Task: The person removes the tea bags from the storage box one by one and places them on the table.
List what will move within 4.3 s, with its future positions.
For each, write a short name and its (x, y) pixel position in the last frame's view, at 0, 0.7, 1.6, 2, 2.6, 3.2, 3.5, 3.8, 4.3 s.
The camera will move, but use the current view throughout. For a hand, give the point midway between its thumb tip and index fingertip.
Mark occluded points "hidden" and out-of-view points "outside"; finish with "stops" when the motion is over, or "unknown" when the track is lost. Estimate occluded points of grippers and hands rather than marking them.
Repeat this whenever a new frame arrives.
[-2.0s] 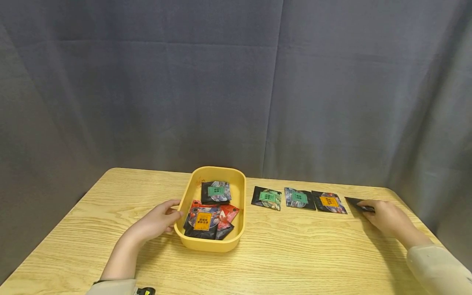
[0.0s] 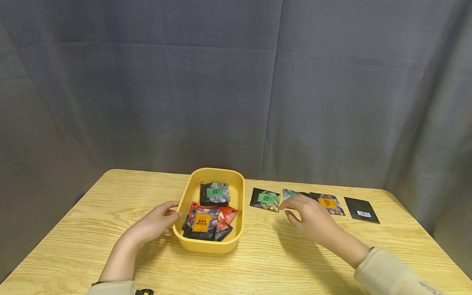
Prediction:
black tea bag with orange label: (201, 224) (201, 224) (201, 224) (201, 224) (198, 224) (200, 220) (203, 210) (209, 201) (227, 192)
right hand: (281, 207) (252, 214) (216, 214) (207, 214) (203, 218) (202, 204) (205, 195) (212, 186) (228, 175)

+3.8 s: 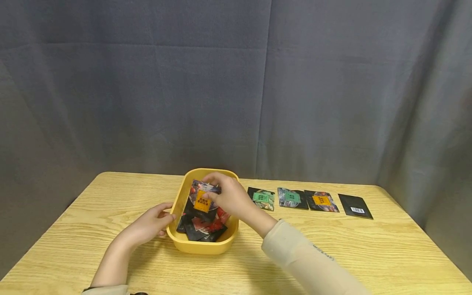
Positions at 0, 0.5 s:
black tea bag with orange label: (203, 202) (221, 192)
right hand: (206, 186) (221, 175)

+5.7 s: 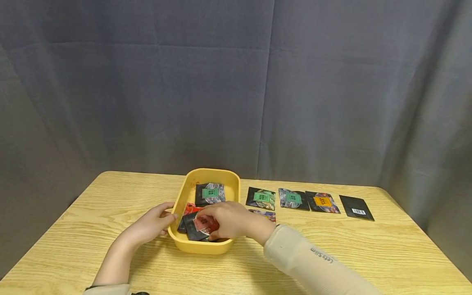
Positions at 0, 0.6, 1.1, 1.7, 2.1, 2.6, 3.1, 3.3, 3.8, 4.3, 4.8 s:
black and red tea bag with pink label: (202, 225) (201, 218) (200, 215) (206, 206) (223, 204) (255, 207) (277, 212) (282, 211) (291, 213) (289, 221) (289, 226)
right hand: (206, 223) (204, 215) (210, 209) (216, 201) (235, 199) (261, 205) (281, 209) (285, 208) (298, 209) (297, 220) (287, 227)

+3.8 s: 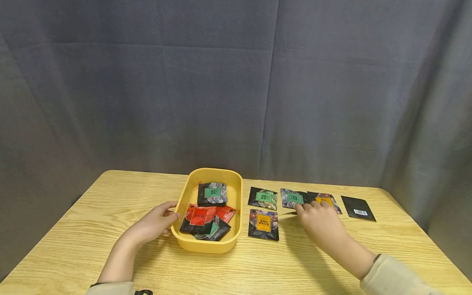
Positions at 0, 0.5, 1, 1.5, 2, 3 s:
black and red tea bag with pink label: (294, 213) (291, 221) (291, 226) stops
right hand: (300, 209) (299, 220) (289, 227) (285, 228) (286, 226) (250, 185)

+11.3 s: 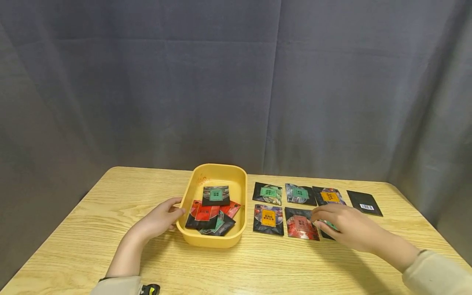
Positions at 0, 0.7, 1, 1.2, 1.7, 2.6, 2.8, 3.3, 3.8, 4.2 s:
right hand: (309, 219) (282, 213) (265, 211) (255, 209) (240, 202) (223, 195) (220, 195) (216, 198) (219, 196) (221, 194)

